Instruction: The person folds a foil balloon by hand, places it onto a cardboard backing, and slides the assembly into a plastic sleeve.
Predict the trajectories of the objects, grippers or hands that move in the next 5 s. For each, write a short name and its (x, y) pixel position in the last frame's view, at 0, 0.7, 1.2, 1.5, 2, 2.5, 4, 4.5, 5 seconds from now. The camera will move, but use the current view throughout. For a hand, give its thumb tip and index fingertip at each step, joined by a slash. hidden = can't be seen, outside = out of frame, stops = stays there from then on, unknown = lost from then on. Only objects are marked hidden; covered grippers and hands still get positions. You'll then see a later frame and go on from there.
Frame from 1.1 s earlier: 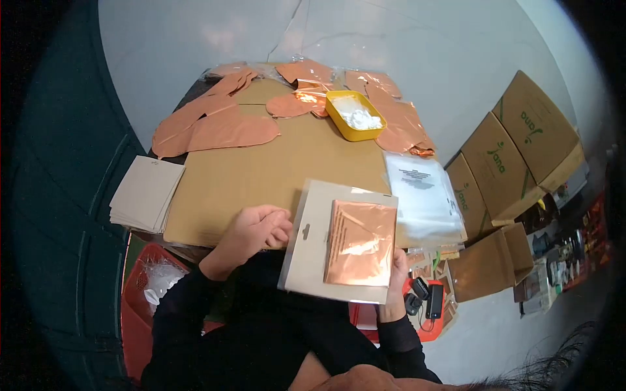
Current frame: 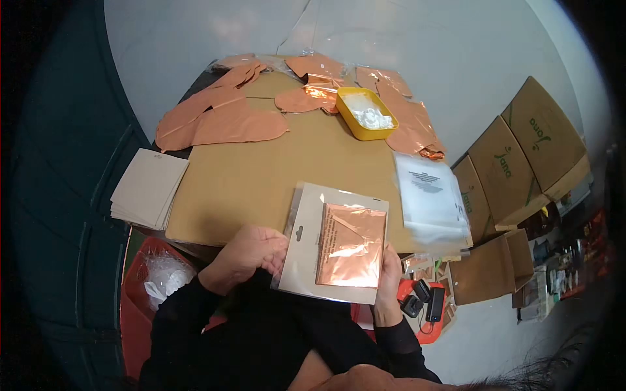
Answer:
clear sleeve with copper foil balloon and cardboard backing: (333, 243) (324, 240) (324, 250) (326, 249) (325, 238) (318, 221) (310, 194) (303, 191) (301, 188)
left hand: (286, 238)/(289, 251) (286, 224)/(279, 234) (296, 222)/(290, 236) (294, 223)/(285, 233) (299, 204)/(288, 211) (327, 257)/(340, 230) (310, 228)/(320, 200) (308, 195)/(312, 181) (312, 207)/(314, 187)
right hand: (382, 247)/(369, 241) (374, 256)/(363, 252) (371, 257)/(359, 254) (370, 258)/(358, 255) (365, 256)/(355, 260) (339, 258)/(325, 266) (346, 232)/(333, 240) (370, 123)/(370, 127) (347, 94)/(353, 98)

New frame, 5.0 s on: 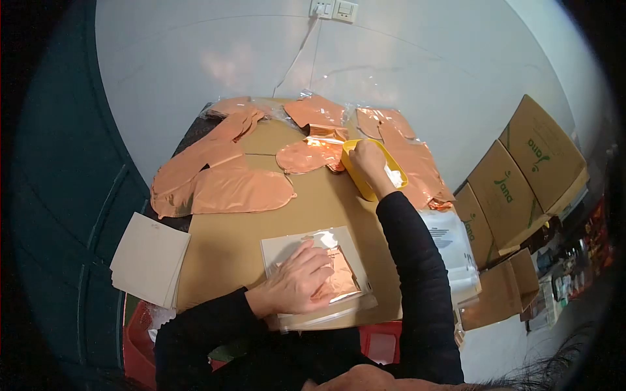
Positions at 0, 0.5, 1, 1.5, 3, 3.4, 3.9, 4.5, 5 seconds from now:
clear sleeve with copper foil balloon and cardboard backing: (316, 274) (316, 271) (322, 273) (322, 272) (320, 330) (320, 322) (320, 322) (334, 334) (335, 334)
thin translucent straw: hidden (375, 175) (383, 309) (374, 295) hidden hidden hidden hidden hidden
left hand: (329, 292)/(330, 273) (326, 310)/(341, 280) (326, 301)/(343, 279) (326, 301)/(342, 281) (355, 286)/(346, 283) (339, 274)/(335, 272) (337, 275)/(332, 274) (356, 295)/(361, 291) (357, 297)/(363, 292)
right hand: (353, 150)/(359, 153) (392, 180)/(399, 183) (396, 321)/(403, 323) (377, 304)/(385, 311) (352, 351)/(348, 356) (374, 315)/(368, 328) (369, 317)/(368, 319) (372, 290)/(377, 291) (375, 293)/(380, 289)

